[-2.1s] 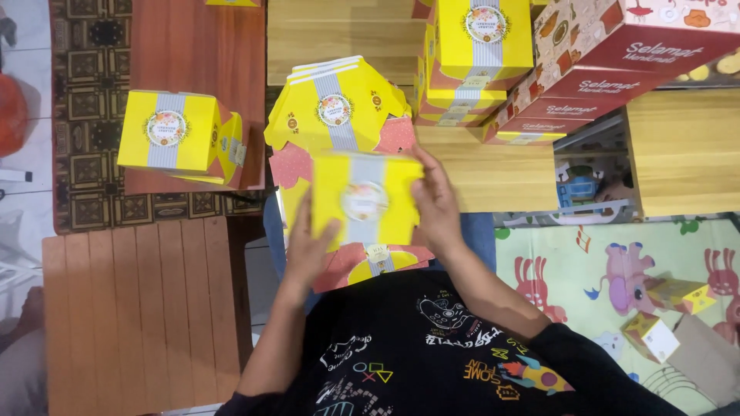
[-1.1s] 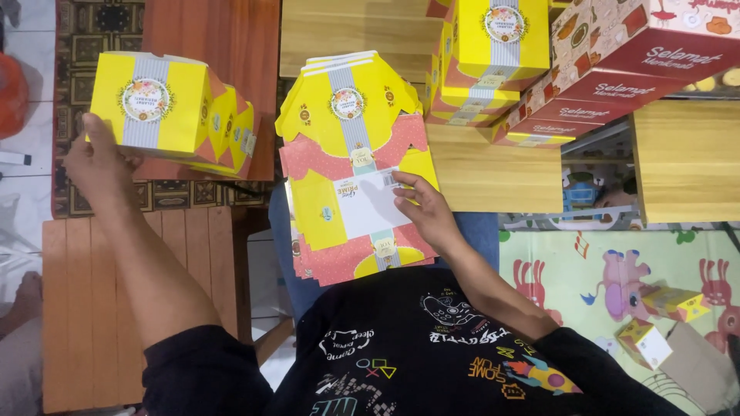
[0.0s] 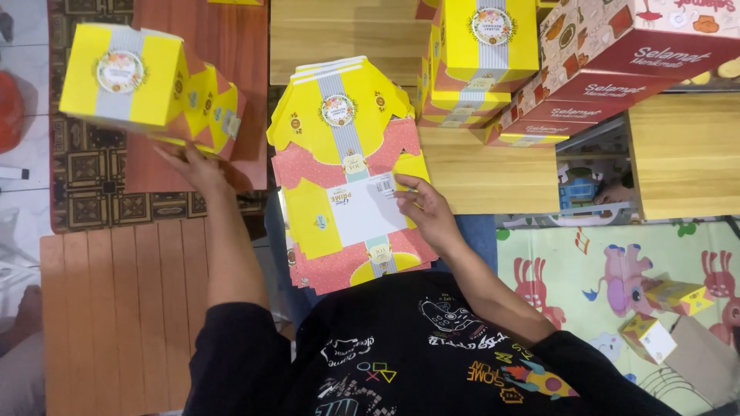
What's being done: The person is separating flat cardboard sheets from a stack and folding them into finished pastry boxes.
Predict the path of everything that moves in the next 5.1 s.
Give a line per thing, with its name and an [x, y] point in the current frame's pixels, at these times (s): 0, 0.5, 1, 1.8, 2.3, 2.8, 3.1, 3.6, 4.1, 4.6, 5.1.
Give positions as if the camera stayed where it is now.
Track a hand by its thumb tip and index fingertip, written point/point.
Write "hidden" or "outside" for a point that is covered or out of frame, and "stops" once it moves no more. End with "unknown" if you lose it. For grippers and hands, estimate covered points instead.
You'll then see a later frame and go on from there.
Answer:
assembled yellow pastry box: [125, 76] [121, 26] [176, 11] outside hidden hidden hidden hidden hidden hidden hidden
stack of yellow pastry boxes: [206, 110] [198, 68] [240, 49] [273, 22] stops
left hand: [185, 137]/[151, 142] [174, 97]/[145, 99] [212, 74]/[187, 71] [264, 84]/[268, 63] [320, 203]/[300, 173] [371, 219]/[357, 187] [375, 194]/[357, 162] [362, 209]/[343, 179] [340, 167]/[333, 175] [345, 170]/[337, 143] [343, 164]/[318, 136]
right hand: [399, 202]/[398, 177] [401, 203]/[400, 179] [400, 204]/[399, 179] [407, 204]/[402, 180] [403, 204]/[407, 174] [400, 210]/[401, 180] [402, 215]/[414, 177] [399, 216]/[407, 181] [387, 216]/[385, 184] [360, 157]/[353, 132] [355, 117]/[365, 85]

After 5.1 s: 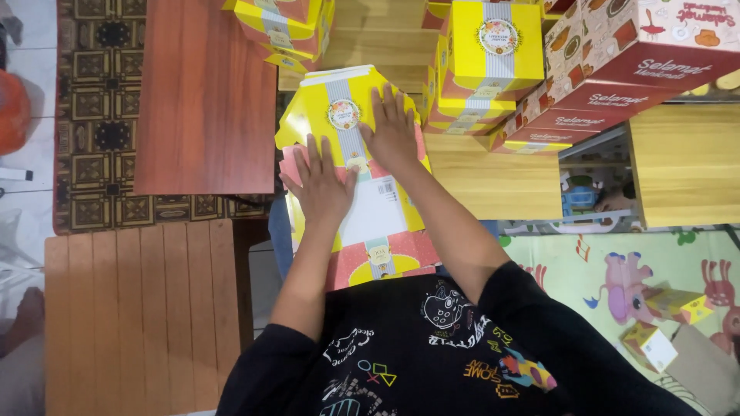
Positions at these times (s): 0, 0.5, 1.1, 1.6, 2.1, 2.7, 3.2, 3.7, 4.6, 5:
yellow and pink cardboard box sheet: [356, 177] [356, 177] [360, 175] [362, 175] [365, 176] [336, 195] [366, 153] [333, 222] [344, 172] [351, 167]
left hand: [350, 169]/[326, 141] [319, 132]/[286, 118] [298, 117]/[280, 108] [298, 122]/[290, 118] [288, 144]/[290, 126] [212, 167]/[221, 158] [215, 140]/[219, 131] [199, 140]/[194, 140] [186, 163]/[188, 151] [354, 207]/[353, 175]
right hand: [363, 123]/[374, 91] [390, 207]/[391, 177] [390, 207]/[391, 175] [388, 207]/[388, 175] [391, 207]/[404, 169] [419, 224]/[433, 185] [498, 196]/[499, 184] [401, 290]/[386, 291] [385, 235]/[367, 220] [381, 235]/[365, 209]

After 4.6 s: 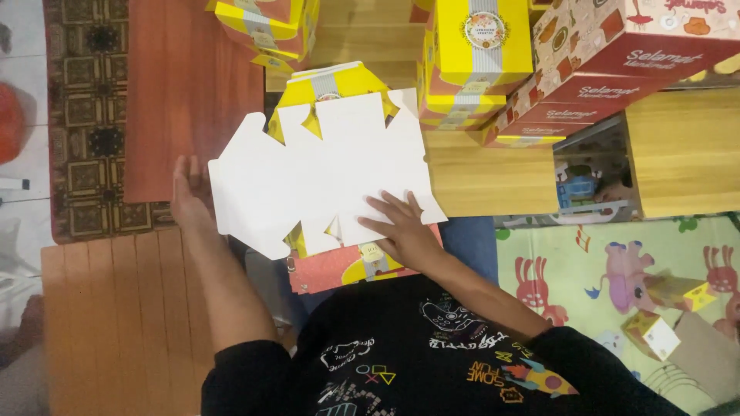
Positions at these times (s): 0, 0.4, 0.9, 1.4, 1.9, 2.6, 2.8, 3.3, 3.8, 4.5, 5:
yellow and pink cardboard box sheet: [330, 176] [336, 171] [332, 165] [327, 159] [322, 152] [322, 149] [317, 147] [313, 150] [315, 148] [309, 150] [308, 149]
left hand: [174, 172]/[176, 160] [342, 210]/[339, 179] [359, 210]/[350, 184] [341, 190]/[320, 156] [346, 175]/[311, 147] [351, 180]/[326, 154] [352, 179]/[326, 156] [364, 181]/[332, 155] [364, 182]/[337, 156] [365, 180]/[333, 152] [363, 181]/[339, 154]
right hand: [376, 237]/[357, 223] [372, 238]/[354, 212] [371, 212]/[367, 189] [355, 194]/[346, 171] [336, 226]/[322, 211] [340, 209]/[326, 181] [337, 201]/[325, 171] [398, 161]/[400, 134] [429, 136]/[422, 119] [379, 184]/[368, 156] [354, 202]/[352, 170]

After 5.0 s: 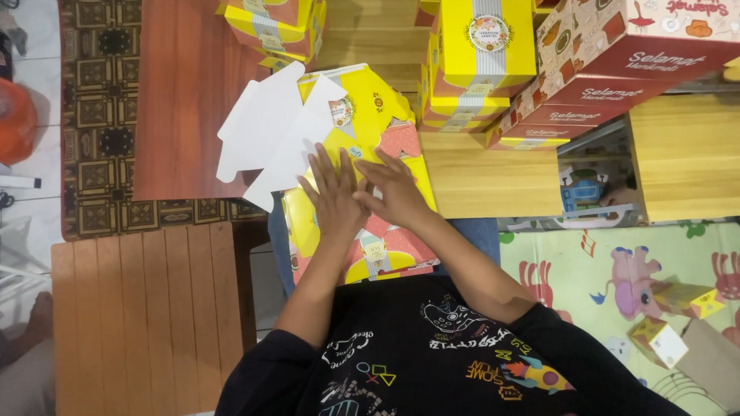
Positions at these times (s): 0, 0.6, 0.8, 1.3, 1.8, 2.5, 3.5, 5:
yellow and pink cardboard box sheet: [312, 144] [312, 143] [311, 143] [325, 156] [353, 172] stops
left hand: [367, 177]/[343, 149] [355, 178]/[343, 152] [355, 178]/[342, 152] [369, 194]/[361, 165] [376, 220]/[383, 197] [379, 219]/[385, 200] [331, 198]/[310, 180] [351, 142]/[340, 116]
right hand: [357, 198]/[355, 166] [365, 188]/[348, 166] [363, 188]/[348, 164] [374, 217]/[367, 182] [409, 176]/[409, 157] [437, 130]/[422, 116] [339, 154]/[348, 119] [350, 147]/[344, 118]

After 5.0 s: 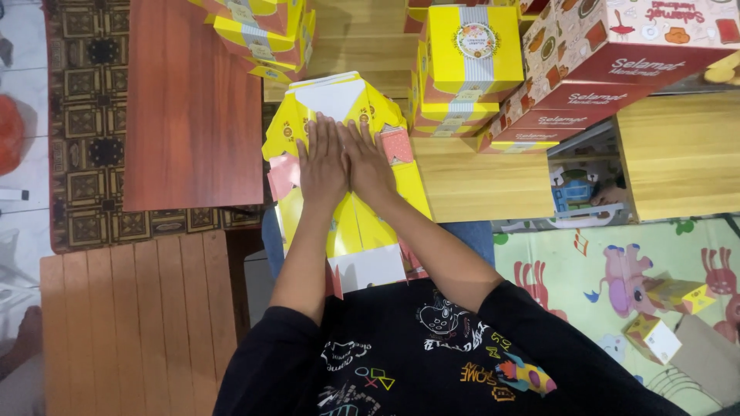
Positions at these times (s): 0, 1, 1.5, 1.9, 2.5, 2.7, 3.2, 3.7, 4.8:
yellow and pink cardboard box sheet: [348, 184] [348, 185] [349, 185] [345, 185] [343, 175] [342, 170] [332, 163] stops
left hand: [345, 149]/[334, 123] [343, 152]/[332, 123] [301, 166]/[283, 135] [338, 295]/[342, 256] [347, 266]/[324, 234] [339, 248]/[307, 222] [356, 225]/[350, 195] [370, 184]/[368, 159] [392, 212]/[376, 174]
right hand: [345, 154]/[339, 125] [358, 176]/[349, 152] [412, 236]/[404, 208] [404, 287]/[390, 242] [400, 248]/[412, 191] [403, 227]/[409, 184] [400, 227]/[399, 191] [398, 230]/[392, 200] [400, 215]/[397, 193]

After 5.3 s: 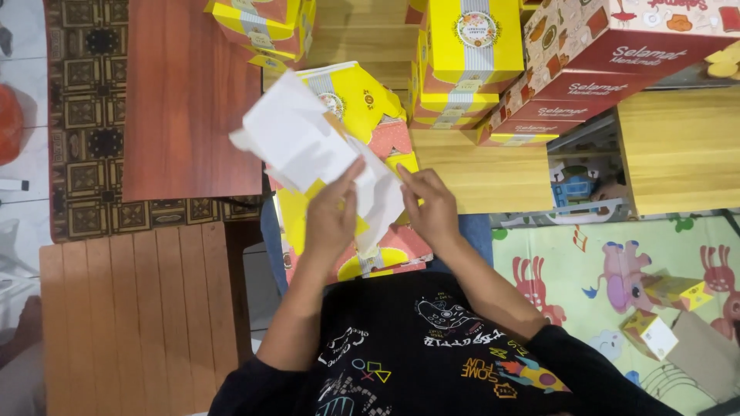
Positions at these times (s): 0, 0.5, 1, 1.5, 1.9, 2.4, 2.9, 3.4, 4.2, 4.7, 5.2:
yellow and pink cardboard box sheet: [326, 164] [326, 166] [326, 166] [331, 167] [331, 168] [330, 168] [328, 175] [315, 185] [325, 182] [332, 199] [334, 203]
left hand: [352, 192]/[361, 160] [313, 219]/[324, 210] [333, 201]/[315, 180] [336, 190]/[337, 195] [346, 193]/[348, 199] [345, 202]/[351, 204] [315, 221]/[307, 205] [342, 222]/[340, 203] [371, 195]/[362, 177] [346, 134]/[341, 135] [344, 135]/[347, 133]
right hand: [406, 188]/[398, 165] [397, 201]/[400, 201] [386, 220]/[382, 209] [400, 203]/[396, 202] [390, 207]/[387, 206] [388, 204]/[384, 200] [397, 187]/[393, 187] [382, 174]/[389, 143] [364, 213]/[370, 178] [362, 225]/[361, 190] [362, 231]/[353, 204]

